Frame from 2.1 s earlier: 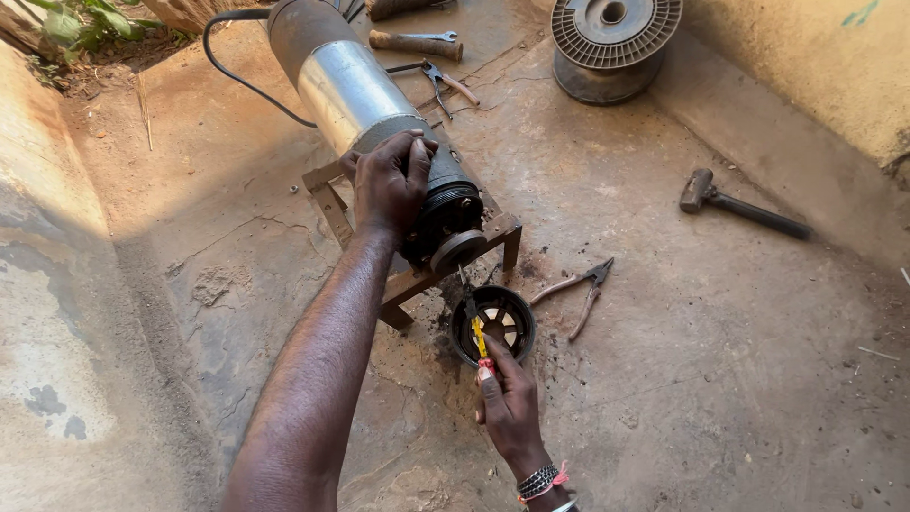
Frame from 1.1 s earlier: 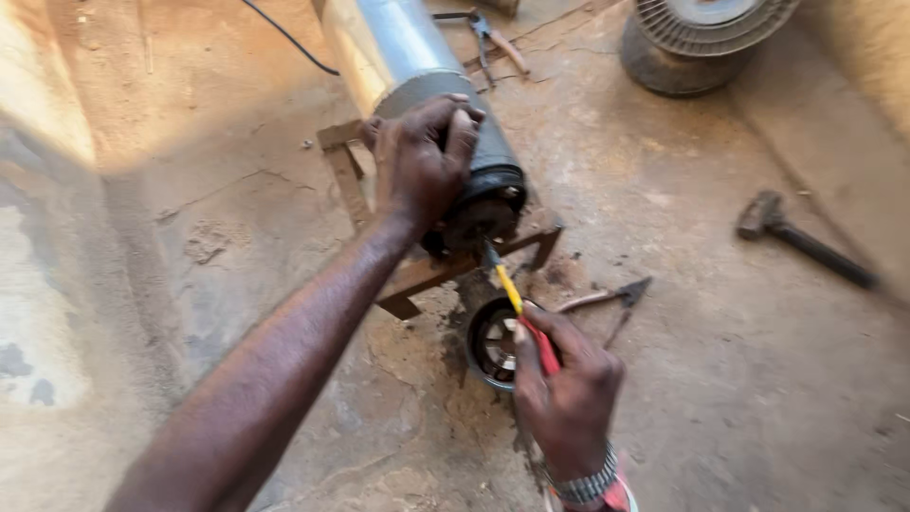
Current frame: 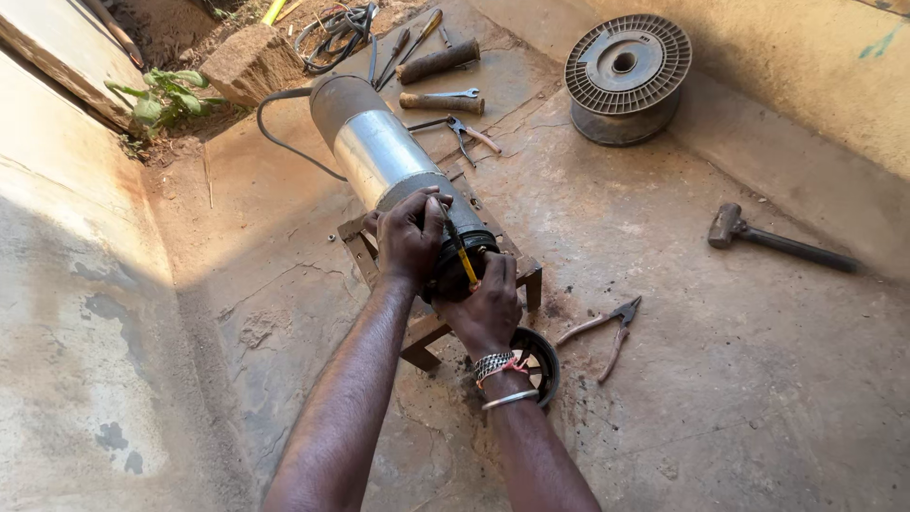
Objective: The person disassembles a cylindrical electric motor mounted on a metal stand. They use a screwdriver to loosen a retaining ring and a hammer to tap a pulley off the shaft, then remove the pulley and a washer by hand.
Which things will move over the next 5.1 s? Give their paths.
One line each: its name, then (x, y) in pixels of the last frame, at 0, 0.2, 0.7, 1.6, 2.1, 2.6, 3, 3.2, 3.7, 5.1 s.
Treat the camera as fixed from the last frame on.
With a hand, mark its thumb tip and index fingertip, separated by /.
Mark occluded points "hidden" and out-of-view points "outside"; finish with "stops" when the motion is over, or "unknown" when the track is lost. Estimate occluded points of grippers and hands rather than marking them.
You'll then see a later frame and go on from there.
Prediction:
red and yellow screwdriver: (468, 270) (468, 271) (550, 307) (453, 206) (452, 236) (455, 238) (633, 305) (590, 373) (504, 385) (540, 355)
round metal pulley disc: (452, 283) (448, 287) (449, 287) (449, 289) (473, 314) (468, 318) (461, 300) stops
left hand: (431, 199)/(442, 197) (427, 196)/(438, 191) (420, 206)/(434, 209) (428, 203)/(441, 206) (423, 200)/(432, 205) (407, 195)/(424, 203) (416, 194)/(431, 204) (439, 200)/(431, 207) (452, 204)/(440, 207) (467, 193)/(470, 219)
right hand: (429, 291)/(484, 256) (430, 296)/(481, 258) (563, 336)/(576, 309) (477, 91)/(462, 140) (453, 135)/(445, 186) (473, 153)/(456, 195) (681, 354)/(673, 334) (586, 415)/(582, 386) (514, 415)/(514, 378) (549, 371)/(549, 355)

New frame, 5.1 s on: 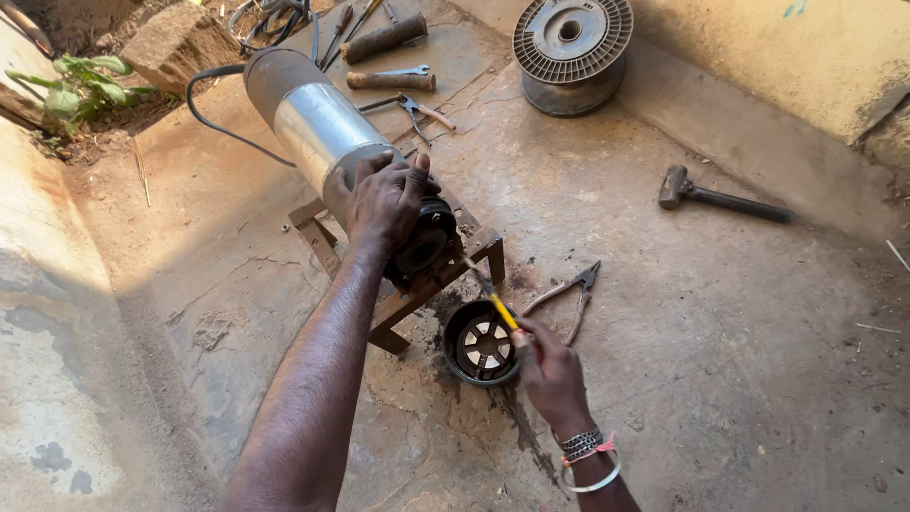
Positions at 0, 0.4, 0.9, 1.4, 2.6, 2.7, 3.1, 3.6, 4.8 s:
red and yellow screwdriver: (509, 320) (535, 282) (484, 205) (418, 178) hidden hidden hidden hidden (638, 216)
round metal pulley disc: (421, 252) (421, 252) (421, 252) (418, 262) hidden hidden hidden hidden (461, 282)
long steel bolt: (377, 104) (377, 104) (377, 104) (377, 104) (377, 104) (377, 104) (377, 104) (393, 131) (502, 227)
left hand: (426, 160)/(432, 190) (410, 158)/(428, 187) (404, 161)/(425, 188) (381, 165)/(412, 187) (382, 227)/(384, 209) (390, 235)/(390, 221) (393, 263)/(384, 263) (391, 211)/(399, 202) (433, 275)/(428, 279)
right hand: (519, 334)/(518, 319) (551, 305)/(556, 286) (540, 171)/(539, 174) (388, 82)/(399, 95) (500, 176)/(504, 173) (452, 161)/(452, 149) (389, 133)/(367, 104) (415, 155)/(413, 149) (526, 235)/(516, 245)

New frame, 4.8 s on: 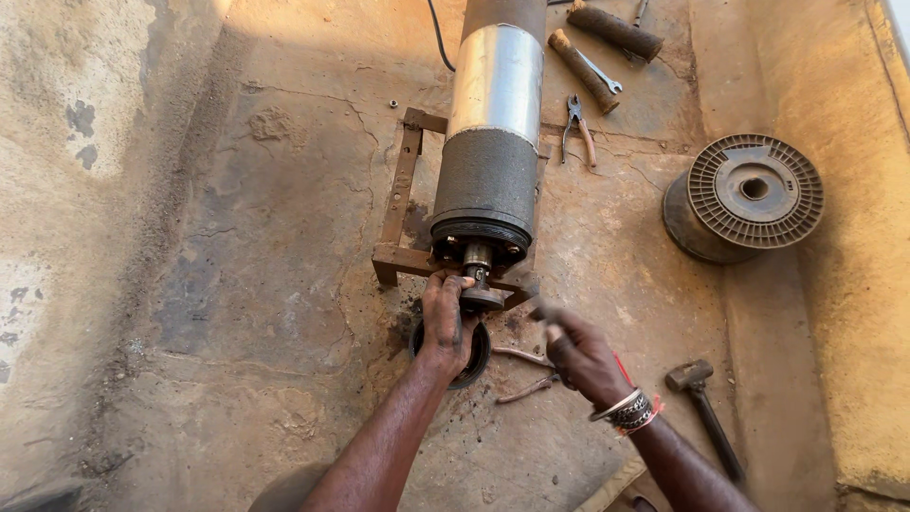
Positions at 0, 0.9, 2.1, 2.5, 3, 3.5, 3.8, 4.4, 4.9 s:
round metal pulley disc: (479, 299) (482, 296) (461, 293) (467, 291) (464, 292) (464, 298) (467, 302) (450, 372) (369, 394)
long steel bolt: (552, 324) (581, 266) (545, 290) (562, 309) (581, 264) (558, 289) (555, 291) (523, 355) (495, 354)
left hand: (468, 282)/(462, 278) (464, 279)/(463, 278) (453, 277)/(457, 276) (451, 278)/(458, 277) (451, 279)/(458, 280) (455, 281)/(456, 282) (458, 280)/(458, 283) (452, 339)/(463, 332) (315, 411)/(355, 390)
right hand: (559, 332)/(544, 327) (579, 295)/(555, 292) (555, 305)/(537, 303) (556, 310)/(540, 313) (567, 302)/(546, 311) (563, 316)/(545, 317) (550, 325)/(536, 330) (541, 355)/(534, 357) (513, 355)/(512, 345)

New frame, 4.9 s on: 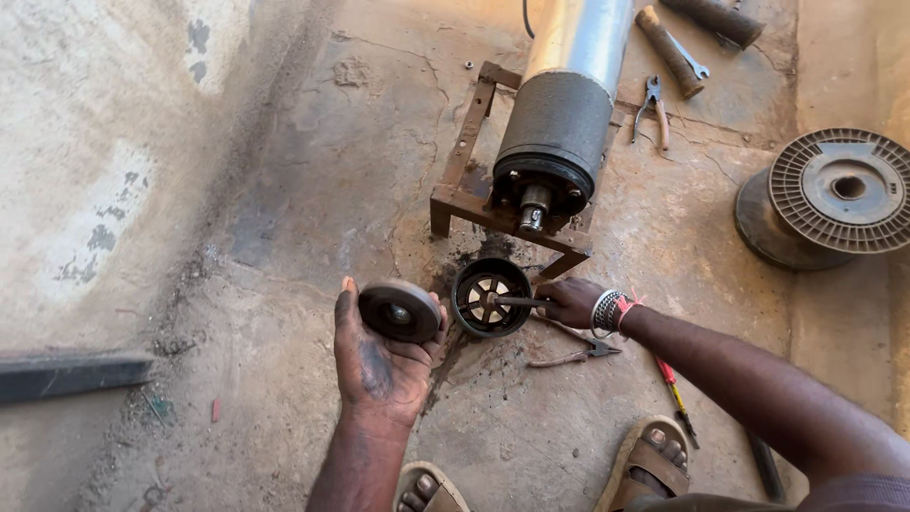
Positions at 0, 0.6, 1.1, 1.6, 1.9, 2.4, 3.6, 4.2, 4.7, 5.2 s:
round metal pulley disc: (398, 311) (425, 306) (466, 231) (463, 213) (455, 209) (441, 219) (415, 252) (573, 183) outside outside
long steel bolt: (523, 302) (642, 314) (662, 206) stops
left hand: (350, 291)/(387, 286) (400, 302)/(413, 279) (449, 270)/(442, 224) (446, 259)/(434, 218) (444, 257)/(434, 215) (431, 264)/(423, 221) (403, 262)/(402, 244) (479, 261)/(477, 187) unknown
right hand: (541, 310)/(541, 302) (625, 305)/(626, 302) (481, 238)/(461, 233) (485, 238)/(467, 231) (485, 235)/(467, 232) (486, 237)/(466, 240) (485, 292)/(482, 267) (597, 196)/(575, 203) outside (740, 240)/(735, 224)

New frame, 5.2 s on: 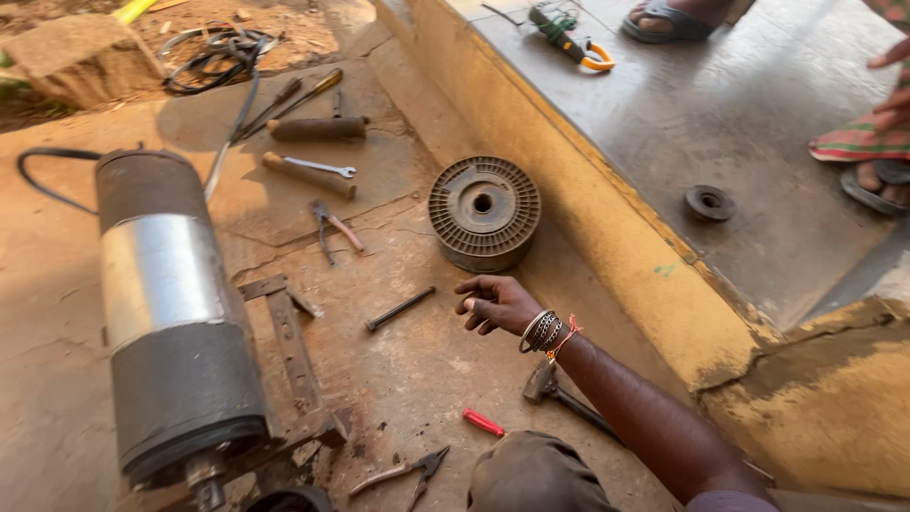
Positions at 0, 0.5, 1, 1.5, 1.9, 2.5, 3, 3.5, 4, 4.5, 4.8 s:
left hand: (271, 491)/(263, 452) (257, 488)/(221, 475) (252, 436)/(236, 447) outside outside (290, 485)/(235, 467) (320, 467)/(228, 449) (295, 487)/(238, 456) (251, 441)/(292, 447) (253, 441)/(294, 447) (257, 427)/(277, 428)
right hand: (470, 301)/(460, 288) (285, 425)/(234, 344) (258, 410)/(230, 344) (281, 409)/(249, 339) (287, 401)/(239, 367) (297, 400)/(251, 342) (298, 415)/(245, 342) (290, 416)/(235, 343) (251, 421)/(245, 334) (257, 426)/(246, 343) (247, 397)/(250, 336)

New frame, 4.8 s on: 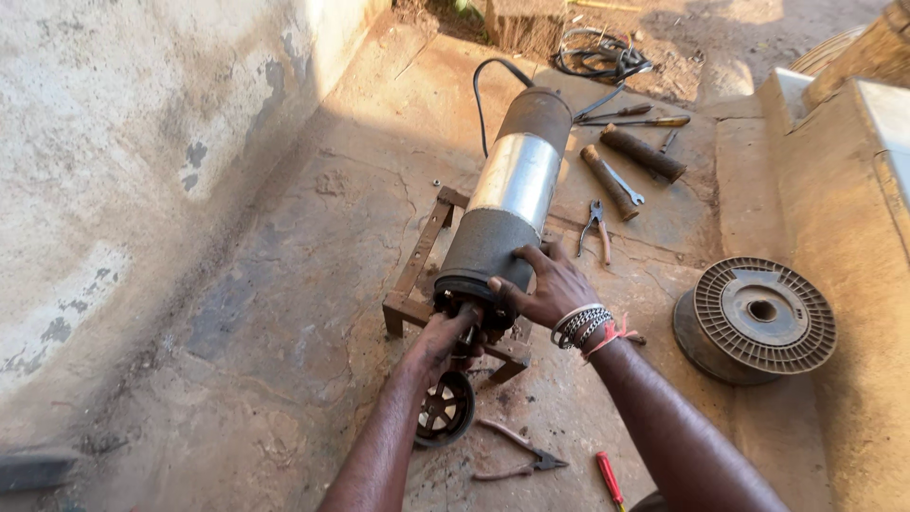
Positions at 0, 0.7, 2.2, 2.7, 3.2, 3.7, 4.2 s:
cylindrical electric motor: (510, 196) (513, 191) (496, 215) (499, 219) (496, 218) (495, 223) (494, 194)
left hand: (475, 312)/(478, 325) (490, 323)/(481, 321) (453, 340)/(476, 355) (447, 359)/(468, 375) (447, 361)/(461, 373) (445, 362)/(462, 386) (412, 353)/(431, 338)
right hand: (495, 288)/(520, 252) (465, 222)/(486, 185) (466, 288)/(468, 254) (465, 286)/(469, 255) (464, 289)/(468, 257) (464, 295)/(465, 263) (447, 322)/(441, 290)

